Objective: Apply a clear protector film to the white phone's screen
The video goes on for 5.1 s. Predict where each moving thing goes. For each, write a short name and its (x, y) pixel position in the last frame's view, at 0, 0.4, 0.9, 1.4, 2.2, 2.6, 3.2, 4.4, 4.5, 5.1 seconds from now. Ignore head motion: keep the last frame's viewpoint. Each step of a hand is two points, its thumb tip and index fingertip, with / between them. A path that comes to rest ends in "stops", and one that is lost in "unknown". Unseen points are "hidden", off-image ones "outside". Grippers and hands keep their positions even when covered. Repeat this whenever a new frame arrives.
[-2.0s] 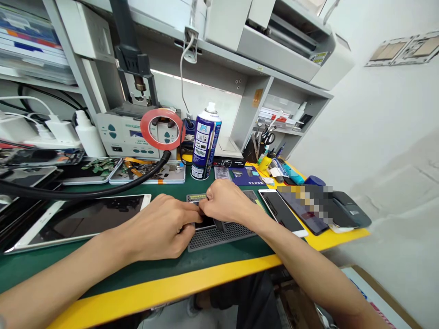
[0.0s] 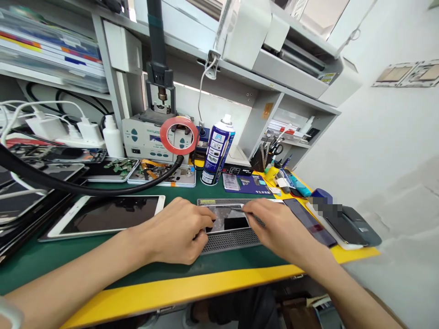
black squeegee card with gray edge: (235, 221) (230, 224) (235, 214) (237, 220) (230, 223) (236, 195) (230, 216) (211, 225) (216, 225) (215, 202)
left hand: (203, 233)/(212, 236) (205, 237)/(212, 238) (205, 236)/(214, 238) (205, 236)/(213, 238) (204, 238)/(211, 241) (204, 235)/(214, 238) (192, 205)/(201, 197) (187, 208)/(200, 199) (187, 209)/(201, 199) (188, 209)/(202, 210)
right hand: (251, 215)/(244, 217) (245, 227)/(233, 227) (247, 210)/(238, 211) (253, 222)/(236, 217) (246, 226)/(230, 222) (239, 198)/(229, 195) (220, 207)/(231, 201) (200, 220)/(208, 217) (207, 216)/(211, 216) (215, 197)/(205, 195)

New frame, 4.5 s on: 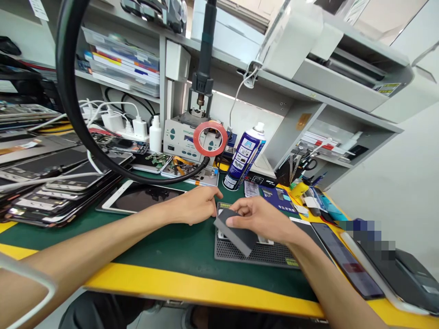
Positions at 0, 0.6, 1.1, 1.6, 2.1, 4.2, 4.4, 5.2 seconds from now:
black squeegee card with gray edge: (236, 231) (237, 207) (238, 220) (249, 217) (259, 219) (257, 221) (259, 229) (263, 221)
left hand: (209, 209)/(222, 202) (210, 209)/(222, 213) (216, 209)/(225, 213) (225, 224)/(229, 207) (231, 239)/(237, 214) (230, 236)/(235, 222) (233, 236)/(233, 218) (232, 235)/(227, 222)
right hand: (228, 221)/(231, 221) (237, 203)/(227, 199) (238, 212)/(224, 209) (254, 220)/(236, 211) (261, 214)/(248, 207) (255, 219)/(255, 215) (258, 226)/(256, 219) (262, 216)/(271, 216)

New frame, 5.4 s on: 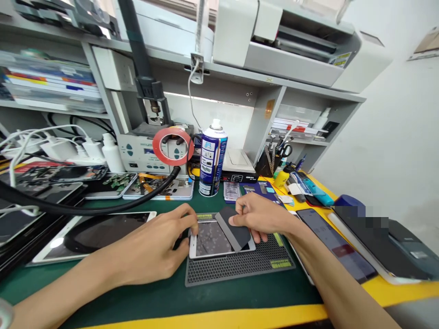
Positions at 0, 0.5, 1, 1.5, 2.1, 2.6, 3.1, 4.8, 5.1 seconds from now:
black squeegee card with gray edge: (233, 228) (201, 240) (140, 267) (117, 279) (176, 263) (186, 254) (256, 210) (225, 219) (225, 219)
white cleaning wipe: (286, 199) (286, 199) (286, 199) (286, 199) (286, 199) (286, 199) hidden hidden (237, 236)
left hand: (191, 238)/(193, 242) (182, 231)/(184, 236) (179, 233)/(175, 245) (179, 236)/(177, 245) (180, 233)/(175, 245) (184, 227)/(178, 240) (186, 227)/(179, 241) (182, 230)/(179, 242) (181, 231)/(176, 243)
right hand: (234, 222)/(243, 219) (218, 221)/(229, 224) (197, 232)/(213, 237) (216, 221)/(235, 227) (228, 223)/(246, 229) (209, 226)/(229, 231) (256, 196)/(248, 191) unknown

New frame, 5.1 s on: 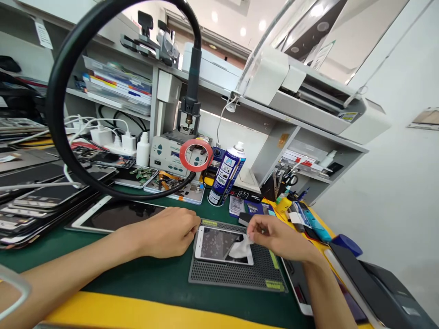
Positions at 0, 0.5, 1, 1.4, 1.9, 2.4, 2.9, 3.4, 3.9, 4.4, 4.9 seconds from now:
white cleaning wipe: (240, 248) (237, 253) (232, 241) (216, 247) (212, 234) (216, 233) (211, 233) (217, 236) (217, 224) (218, 224) (218, 231)
left hand: (193, 230)/(188, 240) (193, 230)/(188, 239) (210, 234)/(219, 220) (225, 246)/(211, 253) (205, 235)/(219, 230) (216, 228)/(211, 229) (214, 219)/(210, 237) (219, 221)/(214, 245) (218, 225)/(210, 227) (219, 216)/(209, 224) (220, 220)/(211, 227)
right hand: (249, 234)/(251, 237) (249, 232)/(237, 224) (233, 225)/(238, 238) (221, 225)/(217, 232) (230, 231)/(219, 216) (222, 224)/(213, 235) (223, 220)/(217, 240) (224, 216)/(218, 235) (223, 218)/(221, 226) (225, 215)/(225, 228) (221, 228)/(220, 216)

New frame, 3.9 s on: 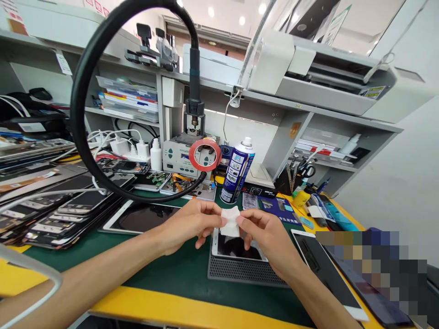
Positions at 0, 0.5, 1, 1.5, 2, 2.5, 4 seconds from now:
white cleaning wipe: (230, 222) (231, 222) (232, 229) (226, 246) (226, 244) (243, 243) (262, 251)
left hand: (231, 223)/(223, 225) (231, 214)/(222, 222) (233, 218)/(224, 225) (221, 205)/(217, 207) (218, 206)/(217, 208) (218, 204)/(215, 206) (229, 246)/(232, 237)
right hand: (236, 216)/(234, 224) (238, 213)/(239, 225) (234, 226)/(233, 214) (232, 246)/(228, 245) (232, 286)/(224, 242) (231, 272)/(239, 237) (253, 281)/(256, 244)

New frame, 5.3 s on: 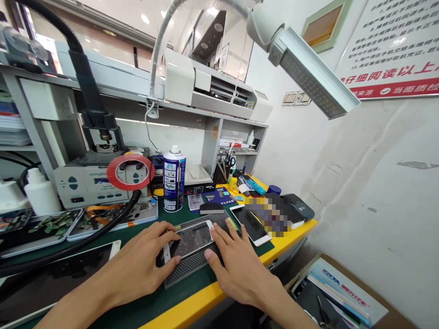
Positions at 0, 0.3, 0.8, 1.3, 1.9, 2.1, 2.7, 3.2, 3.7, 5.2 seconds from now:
white cleaning wipe: (213, 232) (207, 230) (197, 228) (164, 246) (164, 255) (167, 246) (173, 250) (216, 232) (190, 243) (205, 224)
left hand: (181, 253)/(181, 238) (180, 252)/(181, 238) (169, 270)/(173, 259) (155, 289)/(167, 268) (151, 291)/(166, 259) (147, 289)/(166, 255) (155, 290)/(173, 250) (161, 291)/(175, 258) (176, 241)/(182, 244) (183, 247)/(182, 239)

